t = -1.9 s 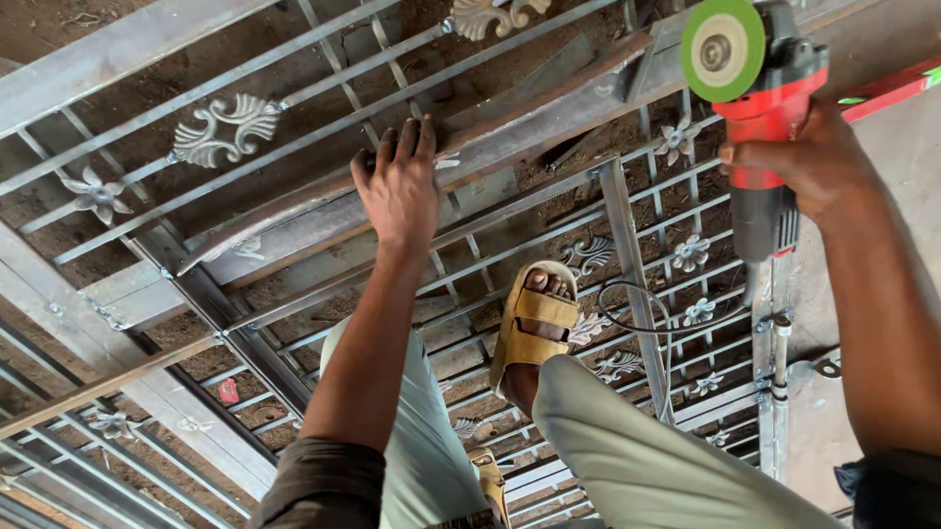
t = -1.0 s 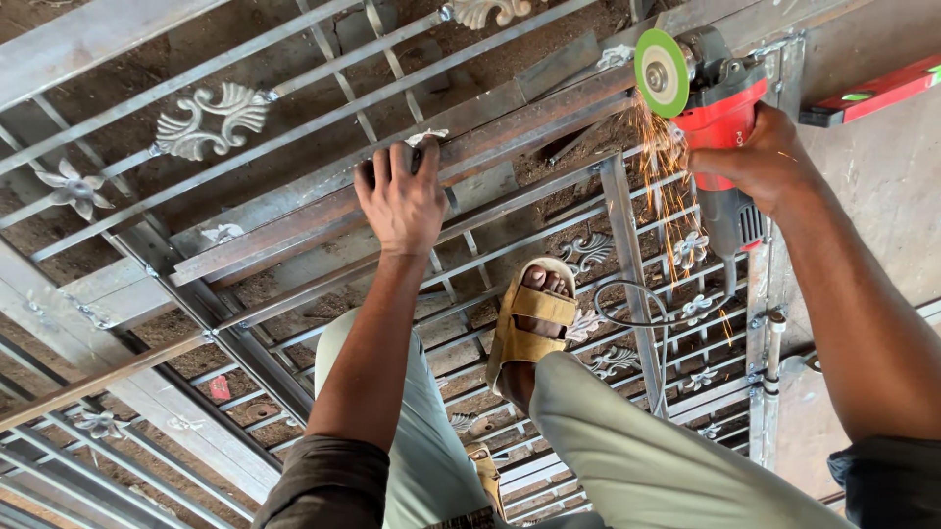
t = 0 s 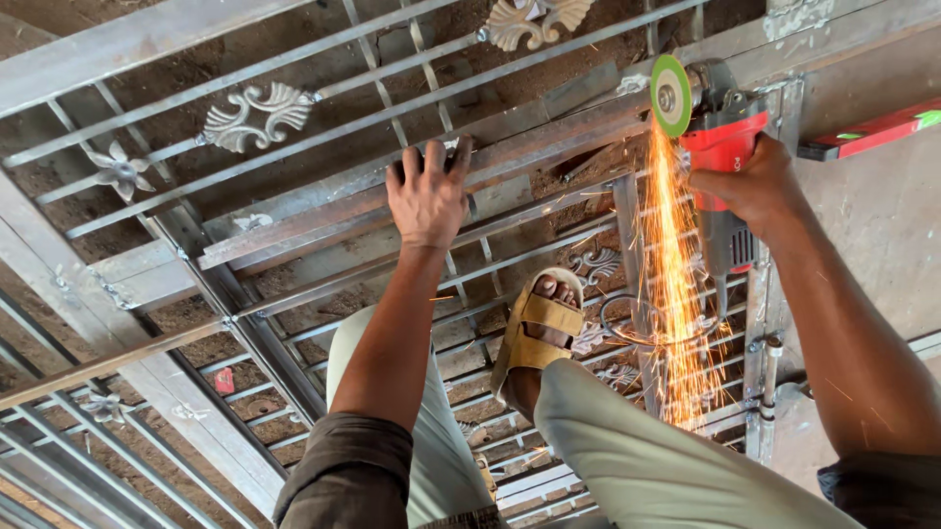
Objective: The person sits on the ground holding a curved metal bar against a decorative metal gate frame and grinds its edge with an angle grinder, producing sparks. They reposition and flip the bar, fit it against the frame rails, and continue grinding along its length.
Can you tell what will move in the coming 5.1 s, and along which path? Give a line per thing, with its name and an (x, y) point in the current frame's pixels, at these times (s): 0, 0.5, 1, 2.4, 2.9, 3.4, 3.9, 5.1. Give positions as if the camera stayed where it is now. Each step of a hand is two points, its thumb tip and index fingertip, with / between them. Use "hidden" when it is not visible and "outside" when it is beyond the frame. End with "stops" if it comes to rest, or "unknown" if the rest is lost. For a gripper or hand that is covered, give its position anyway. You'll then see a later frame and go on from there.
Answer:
left hand: (454, 188)/(467, 140) (449, 174)/(469, 138) (452, 168)/(469, 137) (452, 184)/(469, 137) (452, 179)/(468, 138) (447, 169)/(469, 136) stops

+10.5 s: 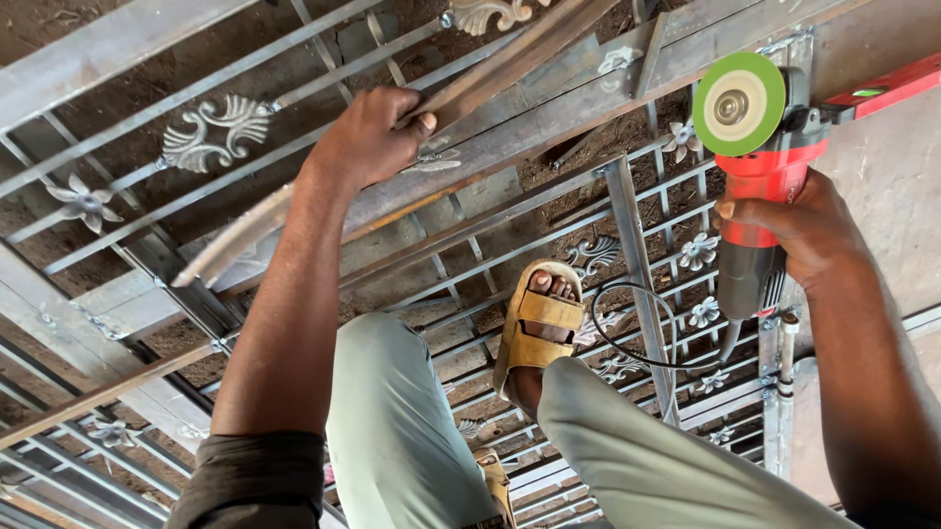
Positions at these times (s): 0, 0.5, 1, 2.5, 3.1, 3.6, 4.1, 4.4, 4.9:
red angle grinder with green disc: (762, 176) (760, 192) (758, 202) (714, 146) (715, 139) (713, 127) stops
curved metal bar: (397, 129) (419, 144) (432, 163) (410, 168) (404, 168) stops
left hand: (435, 120)/(419, 134) (442, 141)/(422, 150) (440, 161)/(427, 158) (479, 172)/(423, 158) (479, 170)/(426, 157) (483, 165)/(427, 161) stops
right hand: (734, 212)/(735, 178) (734, 226)/(736, 192) (732, 234)/(736, 200) (689, 173)/(692, 143) (686, 169)/(691, 137) (685, 156)/(687, 125) stops

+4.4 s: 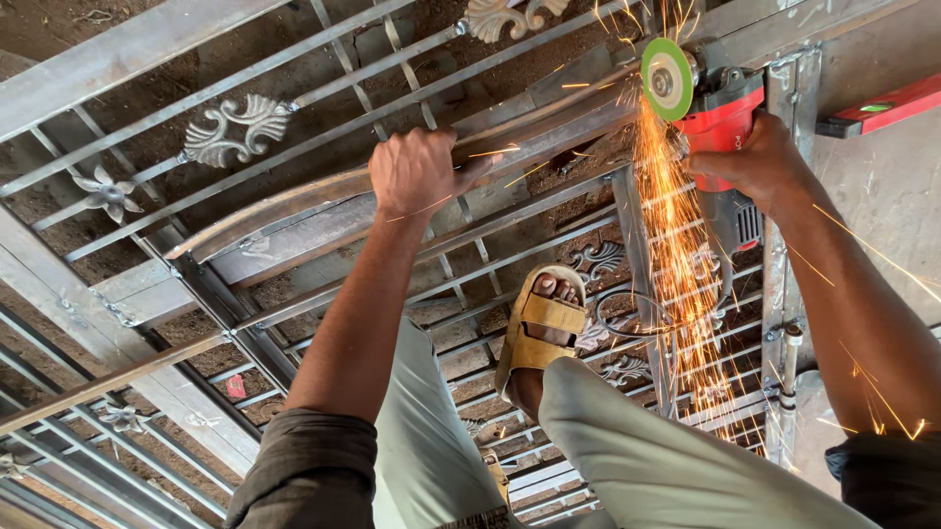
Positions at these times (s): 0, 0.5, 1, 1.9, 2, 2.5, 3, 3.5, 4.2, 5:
left hand: (496, 164)/(441, 158) (496, 166)/(440, 161) (497, 167)/(443, 156) (495, 176)/(451, 155) (500, 176)/(452, 161) (501, 182)/(448, 161) (490, 185)/(452, 154) (501, 176)/(448, 161) stops

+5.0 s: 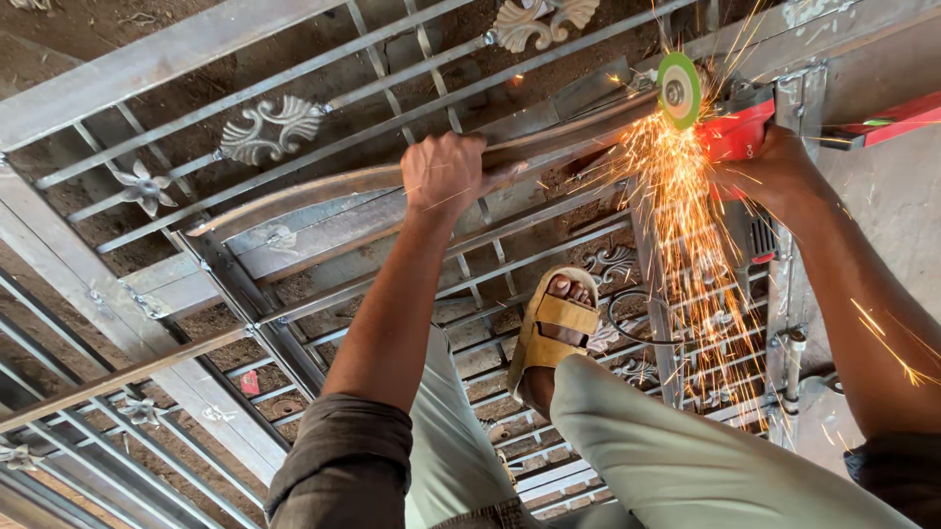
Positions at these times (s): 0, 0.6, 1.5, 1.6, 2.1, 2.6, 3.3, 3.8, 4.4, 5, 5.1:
red angle grinder with green disc: (732, 144) (731, 154) (730, 156) (731, 156) (730, 155) (731, 151) (764, 206) (732, 176) (719, 158) stops
curved metal bar: (434, 166) (434, 165) (433, 164) (433, 166) (433, 165) (434, 167) (444, 171) (458, 156) (444, 163) stops
left hand: (519, 182)/(469, 163) (511, 181)/(469, 164) (520, 183)/(471, 161) (523, 179)/(472, 158) (519, 182)/(472, 160) (518, 180)/(469, 163) (491, 182)/(463, 157) (492, 125)/(452, 163) (489, 137)/(454, 166) (503, 131)/(453, 153) (503, 130)/(452, 153)
right hand: (701, 166)/(705, 144) (700, 183)/(705, 155) (697, 179)/(704, 152) (696, 179)/(704, 151) (697, 172)/(700, 153) (700, 176)/(708, 148) (735, 231)/(741, 200) (707, 201)/(715, 169) (691, 185)/(703, 150) (684, 183)/(692, 157) (681, 180)/(692, 150)

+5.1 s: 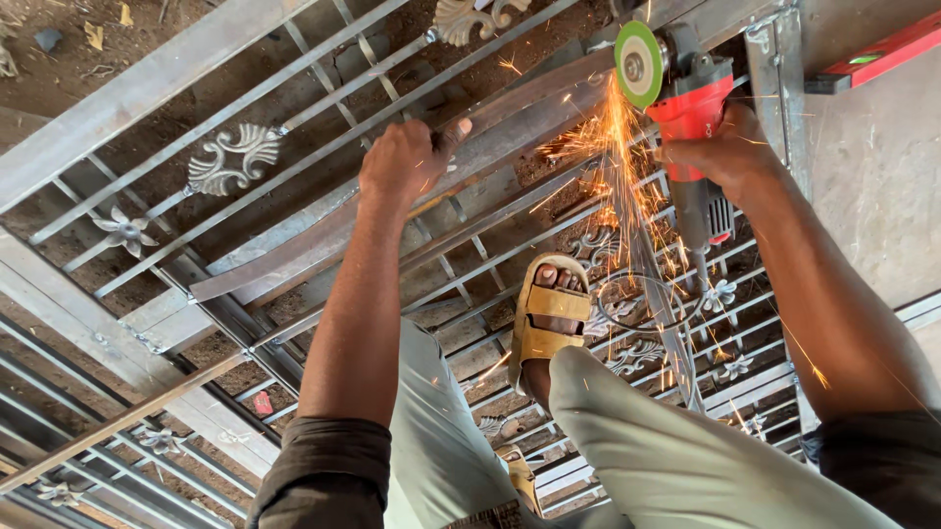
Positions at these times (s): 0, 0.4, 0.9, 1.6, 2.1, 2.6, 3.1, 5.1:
red angle grinder with green disc: (688, 125) (684, 123) (689, 127) (685, 93) (776, 133) (750, 181) (749, 185) hidden
curved metal bar: (407, 165) (407, 165) (409, 165) (410, 165) (417, 167) (425, 184) (431, 181) (404, 194)
left hand: (465, 126)/(422, 155) (468, 126)/(425, 151) (467, 126)/(424, 155) (469, 131)/(426, 159) (464, 163)/(428, 139) (468, 180)/(449, 149) (678, 296)/(653, 279) (374, 209)/(379, 189)
right hand: (657, 150)/(665, 118) (652, 153)/(660, 119) (658, 159)/(667, 125) (657, 126)/(657, 97) (753, 165)/(750, 124) (729, 206)/(724, 170) (722, 209)/(713, 179) (747, 199)/(753, 191)

